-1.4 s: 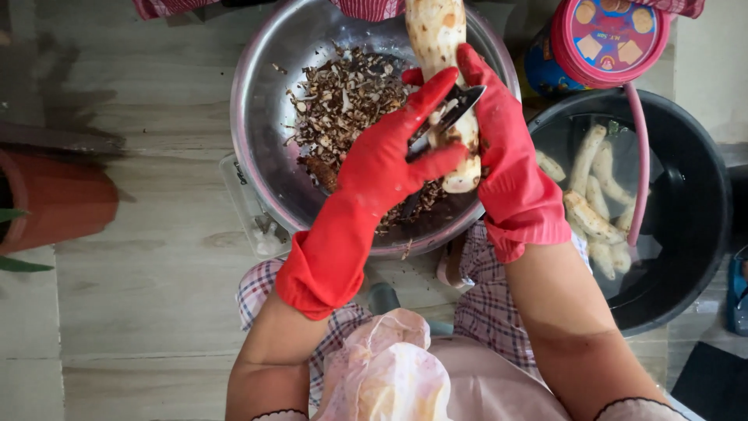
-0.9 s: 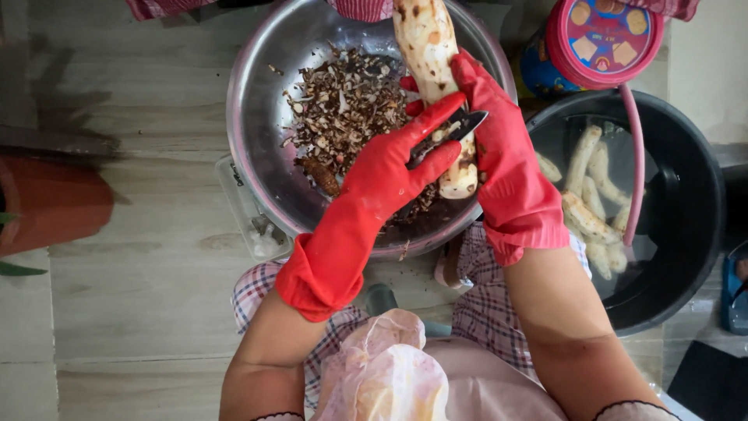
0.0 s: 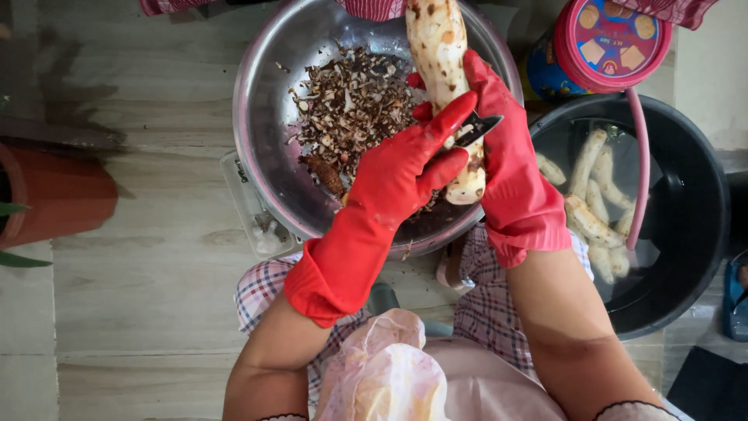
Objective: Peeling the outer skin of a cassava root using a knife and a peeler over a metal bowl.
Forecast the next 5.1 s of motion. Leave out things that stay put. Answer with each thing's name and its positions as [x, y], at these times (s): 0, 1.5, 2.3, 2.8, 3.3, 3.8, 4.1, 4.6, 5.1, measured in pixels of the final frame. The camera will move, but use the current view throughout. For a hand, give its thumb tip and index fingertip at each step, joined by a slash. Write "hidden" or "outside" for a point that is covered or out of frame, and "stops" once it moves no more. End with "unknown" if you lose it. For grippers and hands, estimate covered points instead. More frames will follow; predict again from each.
large peeled cassava root: [449, 94] [468, 74] [474, 71] [475, 69] [486, 67] [492, 69] stops
yellow-handled peeler knife: [442, 152] [456, 141] [452, 173] [453, 133] [454, 143] [451, 160] [454, 158] [457, 165] [456, 170]
left hand: [463, 160]/[466, 103] [489, 190]/[482, 99] [485, 182]/[496, 124] [489, 210]/[473, 84] [488, 185]/[479, 90] [487, 186]/[483, 103] [488, 194]/[486, 103] [492, 193]/[491, 115] [490, 189]/[488, 118]
right hand: [471, 56]/[422, 67] [498, 43]/[451, 22] [502, 40]/[436, 54] [501, 45]/[440, 31] [524, 47]/[472, 15] [536, 43]/[465, 40] [542, 39]/[474, 26] [541, 39]/[473, 30] [536, 40]/[484, 11]

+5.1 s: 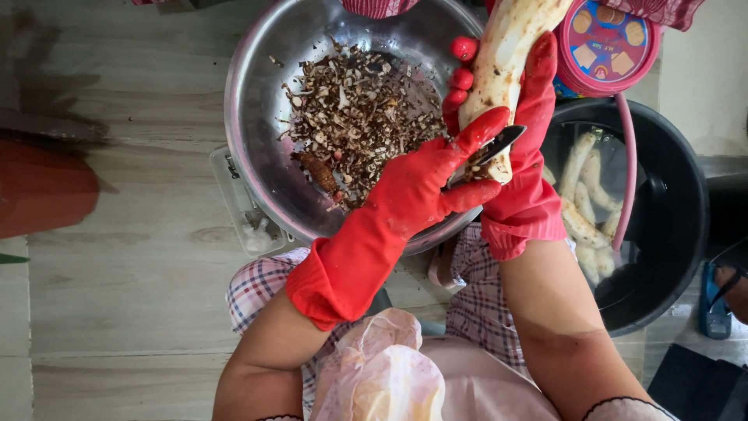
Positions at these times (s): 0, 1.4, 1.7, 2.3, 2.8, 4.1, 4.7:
large peeled cassava root: [499, 74] [489, 38] [505, 43] [561, 68] [572, 89] [554, 97] [539, 95]
yellow-handled peeler knife: [460, 171] [412, 162] [424, 167] [450, 180] [464, 200] [468, 206] [454, 197]
left hand: [493, 190]/[495, 119] [455, 169]/[430, 107] [463, 176]/[440, 109] [484, 184]/[470, 123] [502, 201]/[487, 149] [501, 214]/[495, 176] [504, 204]/[478, 177]
right hand: [544, 44]/[492, 12] [524, 9]/outside [542, 12]/[507, 2] [604, 51]/[569, 43] [616, 80]/[592, 46] [598, 76]/[549, 48] [575, 70]/[533, 54]

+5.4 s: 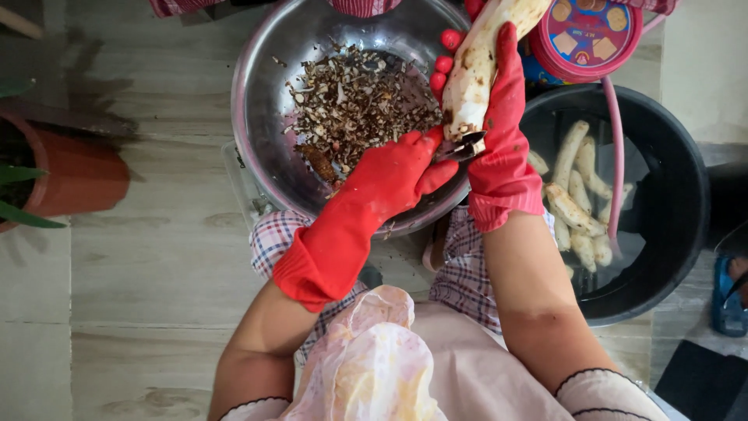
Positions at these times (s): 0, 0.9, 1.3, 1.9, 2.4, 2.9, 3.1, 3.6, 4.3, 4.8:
large peeled cassava root: [478, 61] [484, 65] [493, 70] [501, 77] [507, 77] [480, 57] [447, 55] [482, 51] [506, 56] [505, 58]
yellow-handled peeler knife: [423, 161] [440, 147] [443, 156] [452, 152] [466, 139] [417, 161] [403, 141] [418, 156] [428, 133] [432, 125]
left hand: [453, 166]/[442, 139] [464, 142]/[453, 95] [459, 159]/[463, 120] [471, 153]/[475, 127] [486, 138]/[474, 111] [453, 138]/[442, 126] [446, 130]/[425, 98] [453, 158]/[424, 104] [457, 130]/[424, 85] [457, 121]/[443, 78]
right hand: [508, 30]/[472, 8] [516, 32]/[465, 7] [530, 36]/[464, 5] [534, 43]/[474, 4] [537, 47]/[485, 6] [519, 31]/outside [453, 50]/[414, 41] [482, 34]/[445, 45] [492, 42]/[484, 42] [478, 46]/[468, 45]

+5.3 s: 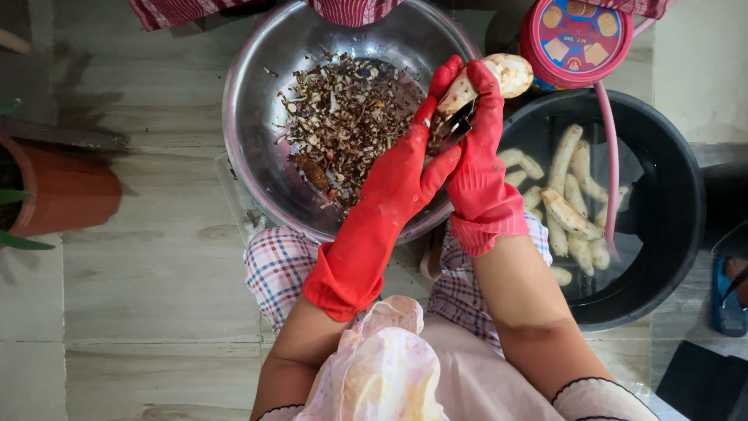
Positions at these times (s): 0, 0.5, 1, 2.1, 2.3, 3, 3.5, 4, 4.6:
large peeled cassava root: [482, 81] [472, 88] [479, 86] [459, 62] [447, 63] [451, 66] [437, 65] [415, 78] [427, 71]
yellow-handled peeler knife: [432, 143] [434, 144] [436, 137] [413, 166] [413, 160] [414, 159] [399, 161] [396, 174] [409, 160]
left hand: [455, 150]/[436, 90] [457, 140]/[455, 65] [457, 128]/[452, 72] [439, 167]/[417, 110] [444, 159]/[418, 96] [444, 161]/[424, 97] [429, 156]/[426, 127] [422, 186]/[420, 152] [439, 160]/[427, 132]
right hand: [474, 90]/[476, 72] [484, 65]/[479, 61] [485, 71]/[475, 60] [463, 49]/[439, 45] [449, 60]/[418, 62] [456, 57]/[425, 61] [454, 52]/[408, 68] [434, 67]/[390, 105] [443, 56]/[397, 89]

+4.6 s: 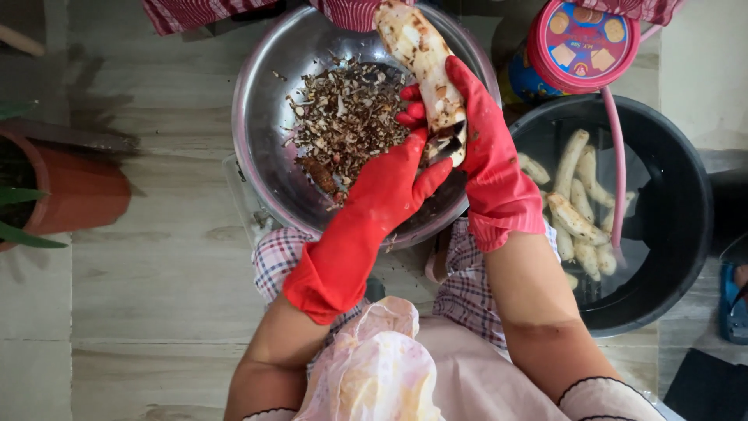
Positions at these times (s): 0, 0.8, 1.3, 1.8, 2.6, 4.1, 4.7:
large peeled cassava root: [435, 76] [451, 70] [459, 70] [450, 70] [417, 89] [419, 106] [436, 106]
yellow-handled peeler knife: [416, 164] [421, 167] [412, 176] [415, 163] [375, 114] [332, 98] [362, 111]
left hand: [446, 164]/[434, 135] [450, 171]/[448, 133] [443, 181]/[455, 138] [447, 157]/[441, 128] [410, 101]/[359, 39] [355, 77]/[348, 30] [395, 99]/[355, 37]
right hand: [451, 62]/[405, 93] [477, 57]/[418, 69] [490, 57]/[449, 43] [483, 60]/[418, 64] [423, 103]/[420, 59] [424, 141]/[414, 93] [455, 105]/[405, 96]

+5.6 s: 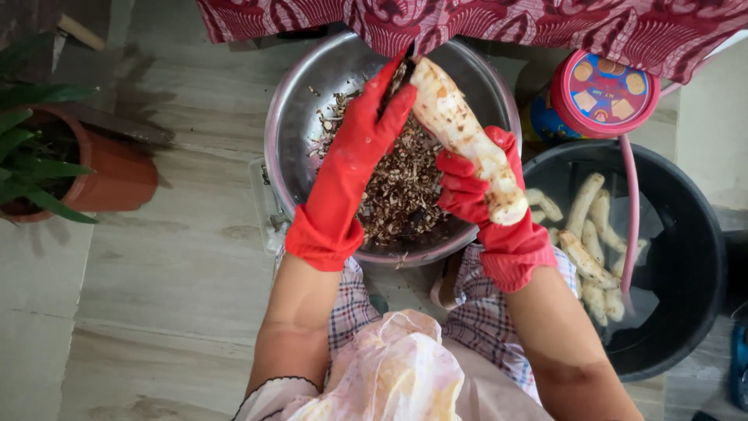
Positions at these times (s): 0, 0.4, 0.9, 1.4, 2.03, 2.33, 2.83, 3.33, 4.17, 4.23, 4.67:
large peeled cassava root: [467, 137] [466, 139] [446, 133] [487, 111] [482, 118] [478, 113] [583, 148] [553, 262] [593, 243] [591, 240] [608, 236]
yellow-handled peeler knife: [381, 112] [384, 119] [397, 141] [439, 213] [433, 181] [420, 181] [350, 143] [356, 138] [346, 142] [341, 147] [352, 140]
left hand: [407, 88]/[406, 55] [411, 115]/[407, 55] [426, 93]/[425, 65] [463, 219]/[459, 152] [462, 185]/[455, 125] [447, 130]/[448, 114] [361, 114]/[374, 115] [361, 108]/[376, 107] [350, 121]/[357, 115] [349, 128]/[354, 120] [354, 123]/[360, 117]
right hand: [488, 133]/[435, 129] [487, 133]/[476, 167] [460, 137]/[419, 135] [512, 94]/[467, 75] [497, 94]/[448, 83] [498, 133]/[469, 126] [597, 138]/[588, 140] [550, 264]/[549, 267] [570, 262]/[595, 257] [569, 259]/[598, 255] [577, 263]/[594, 242]

